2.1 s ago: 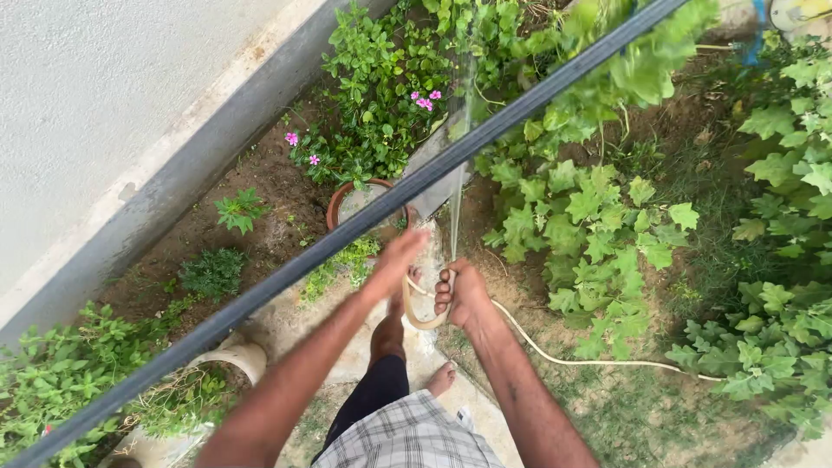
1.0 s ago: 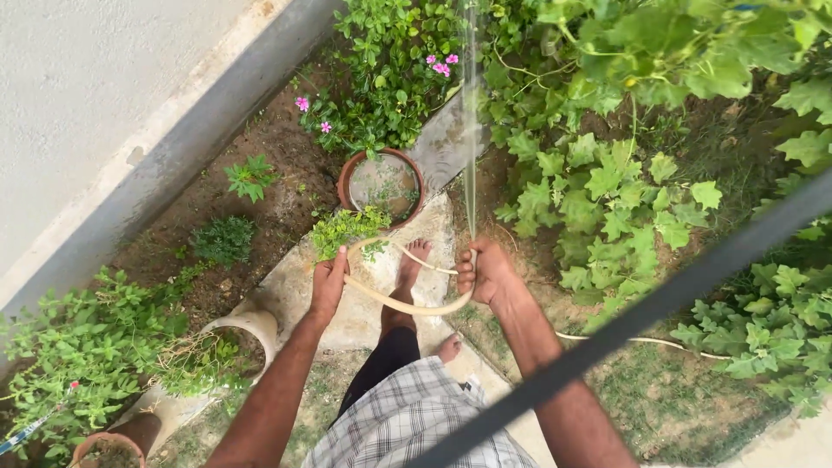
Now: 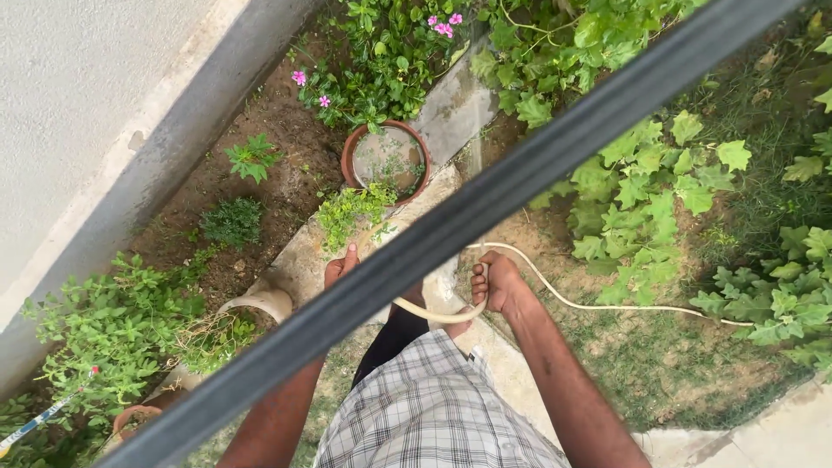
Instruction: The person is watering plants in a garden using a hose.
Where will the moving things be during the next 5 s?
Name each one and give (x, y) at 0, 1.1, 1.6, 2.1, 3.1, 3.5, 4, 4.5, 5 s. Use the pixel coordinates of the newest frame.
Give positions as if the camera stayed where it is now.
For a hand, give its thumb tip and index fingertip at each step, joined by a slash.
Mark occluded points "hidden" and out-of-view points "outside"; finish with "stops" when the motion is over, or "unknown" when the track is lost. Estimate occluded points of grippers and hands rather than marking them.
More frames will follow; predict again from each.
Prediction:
cream garden hose: (432, 316) (434, 309) (436, 311) (438, 310) (429, 319) (436, 338) (441, 388) (444, 406) (423, 412)
left hand: (351, 248)/(356, 278) (358, 249)/(365, 280) (360, 248)/(367, 281) (358, 250)/(365, 283) (351, 259)/(359, 290) (353, 280)/(364, 310) (355, 332)/(367, 361) (358, 353)/(369, 382) (344, 356)/(357, 384)
right hand: (479, 259)/(484, 270) (503, 258)/(501, 268) (504, 260)/(500, 269) (511, 257)/(507, 266) (494, 259)/(492, 269) (507, 273)/(504, 284) (503, 314)/(504, 327) (509, 334)/(508, 349) (472, 334)/(474, 351)

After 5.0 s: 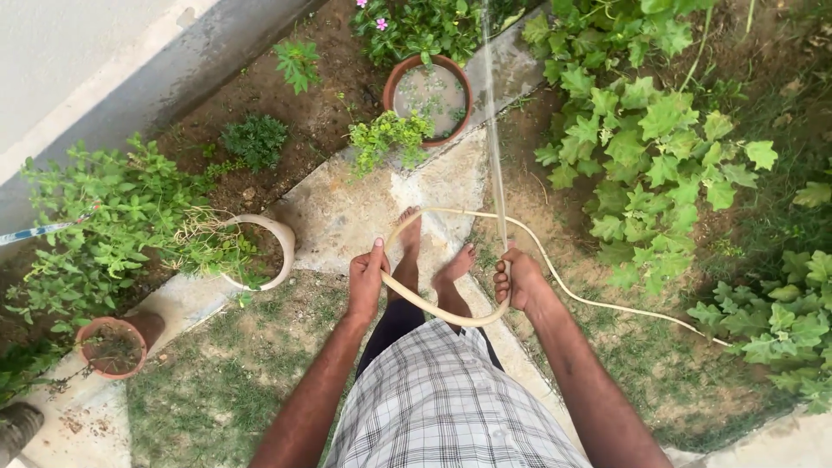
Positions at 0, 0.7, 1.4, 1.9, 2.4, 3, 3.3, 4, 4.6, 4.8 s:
cream garden hose: (446, 316) (439, 304) (458, 301) (461, 295) (460, 299) (458, 303) (460, 303) (472, 278) (471, 260) (468, 273)
left hand: (378, 243)/(385, 275) (365, 244)/(374, 274) (397, 240)/(401, 269) (402, 219)/(406, 247) (406, 222)/(408, 246) (414, 233)/(419, 239) (409, 242)/(424, 239) (409, 225)/(428, 210) (419, 215)/(408, 216) (425, 232)/(408, 222)
right hand: (503, 254)/(504, 268) (501, 233)/(500, 243) (516, 244)/(514, 255) (523, 246)/(522, 258) (526, 251)/(526, 261) (519, 255)/(518, 266) (527, 254)/(525, 264) (544, 237)/(542, 247) (536, 226)/(529, 235) (536, 228)/(532, 237)

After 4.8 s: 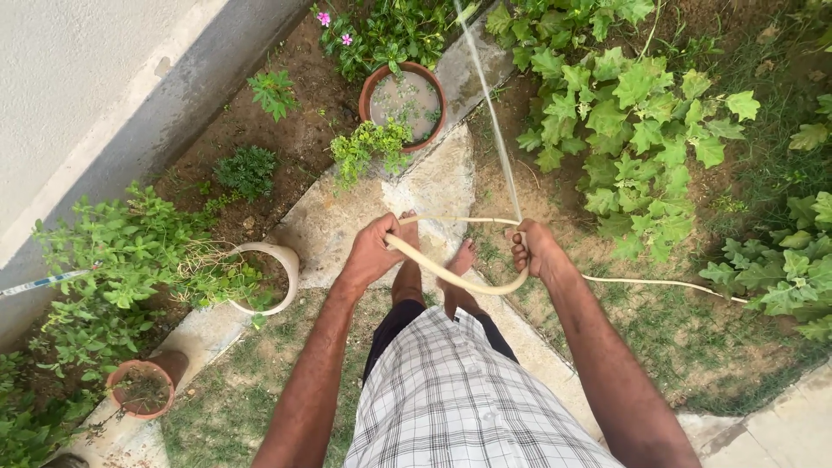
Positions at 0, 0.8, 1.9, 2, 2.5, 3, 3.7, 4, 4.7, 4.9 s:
cream garden hose: (460, 282) (465, 272) (472, 262) (475, 262) (475, 258) (481, 252) stops
left hand: (411, 249)/(393, 242) (417, 243)/(394, 247) (412, 229)/(392, 238) (412, 230)/(392, 238) (407, 228)/(390, 238) (413, 222)/(397, 232) (424, 220)/(405, 228) stops
right hand: (522, 228)/(518, 238) (525, 221)/(523, 230) (540, 197)/(535, 204) (543, 194)/(541, 199) (553, 185)/(549, 192) (566, 184)/(561, 194) (551, 206)/(548, 215) (548, 211)/(546, 218) (548, 217)/(545, 225) (554, 211)/(549, 218)

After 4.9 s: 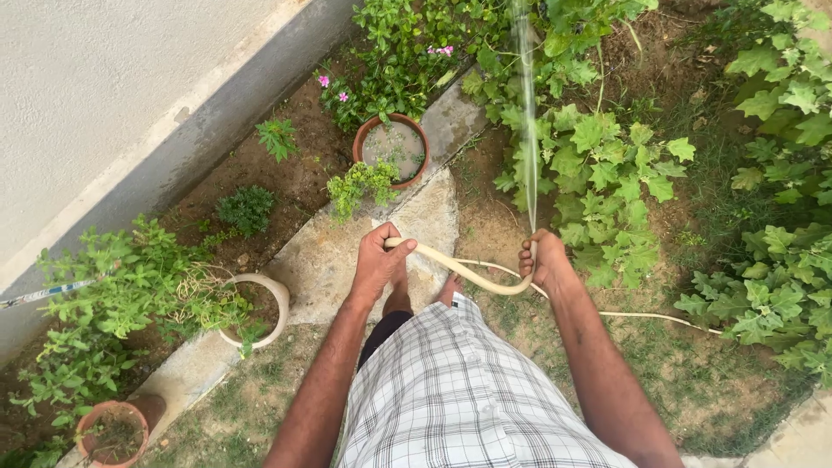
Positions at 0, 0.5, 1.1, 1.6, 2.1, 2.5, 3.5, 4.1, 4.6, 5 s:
cream garden hose: (468, 274) (463, 278) (460, 287) (464, 287) (480, 284) (492, 282) (497, 234) (477, 222) stops
left hand: (416, 242)/(398, 251) (413, 247)/(394, 257) (407, 252)/(392, 262) (411, 256)/(394, 265) (433, 265)/(413, 272) (445, 265)/(425, 269) (429, 232)/(411, 243) (413, 232)/(398, 247) stops
right hand: (533, 238)/(529, 244) (523, 248)/(518, 256) (503, 252)/(503, 261) (511, 256)/(508, 266) (533, 251)/(531, 260) (547, 241)/(544, 252) (559, 165)/(555, 158) (501, 124)/(520, 138) (502, 118)/(524, 131) (498, 117)/(519, 132)

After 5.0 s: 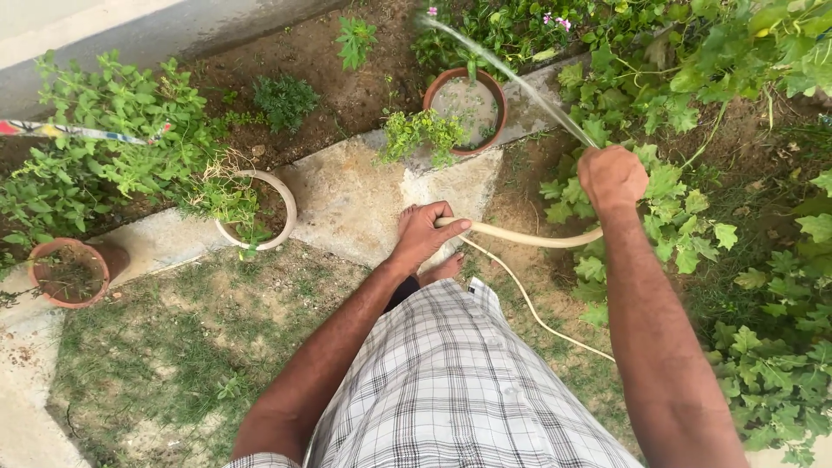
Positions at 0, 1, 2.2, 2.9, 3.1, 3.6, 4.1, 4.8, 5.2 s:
cream garden hose: (530, 239) (534, 228) (398, 289) (421, 312) (417, 319) (413, 341) (424, 348) (336, 407) (359, 427)
left hand: (470, 224)/(449, 232) (473, 228)/(455, 236) (335, 289)/(330, 303) (362, 328)/(354, 339) (355, 344)/(347, 355) (343, 380)/(338, 390) (354, 375)/(348, 383) (259, 425)/(249, 433) (285, 451)/(277, 455)
right hand: (596, 147)/(605, 171) (612, 115)/(626, 131) (445, 254)/(447, 262) (469, 288)/(465, 296) (471, 291)/(466, 300) (463, 295)/(462, 306) (469, 302)/(469, 312) (409, 351)/(407, 360) (418, 361)/(414, 371)

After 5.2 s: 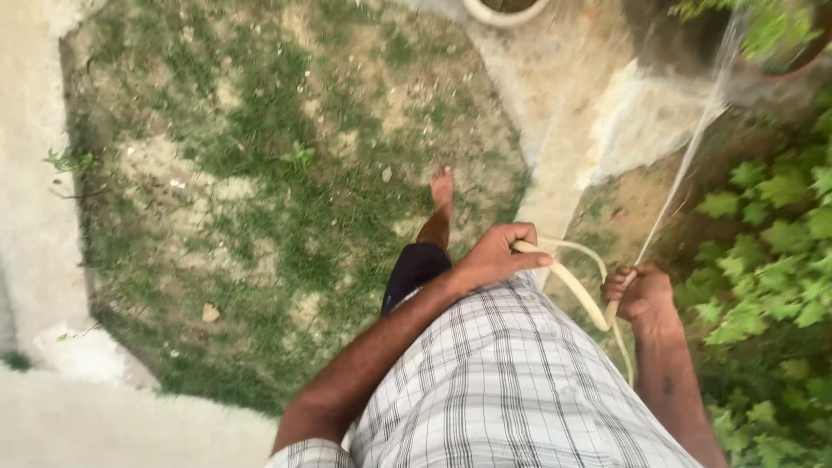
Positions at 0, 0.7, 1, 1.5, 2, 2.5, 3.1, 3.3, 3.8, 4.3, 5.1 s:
cream garden hose: (576, 287) (545, 307) (531, 312) (554, 319) (533, 332) (529, 351) (523, 356) (528, 364) stops
left hand: (546, 261)/(527, 259) (543, 283)/(526, 279) (530, 281)/(516, 279) (606, 306)/(579, 294) (582, 310)/(563, 301) (587, 363)/(571, 349) (568, 369)/(553, 355) (577, 380)/(561, 364) (581, 393)/(568, 378) (581, 394)/(569, 378) (584, 400)/(570, 384)
right hand: (635, 265)/(630, 272) (591, 292)/(587, 298) (581, 303)/(577, 309) (594, 317)/(588, 322) (548, 357)/(545, 361) (540, 360)/(536, 362) (541, 366)/(537, 368) (541, 372)/(538, 375) (540, 371)/(535, 373) (538, 371)/(533, 373) (529, 369)/(525, 372)

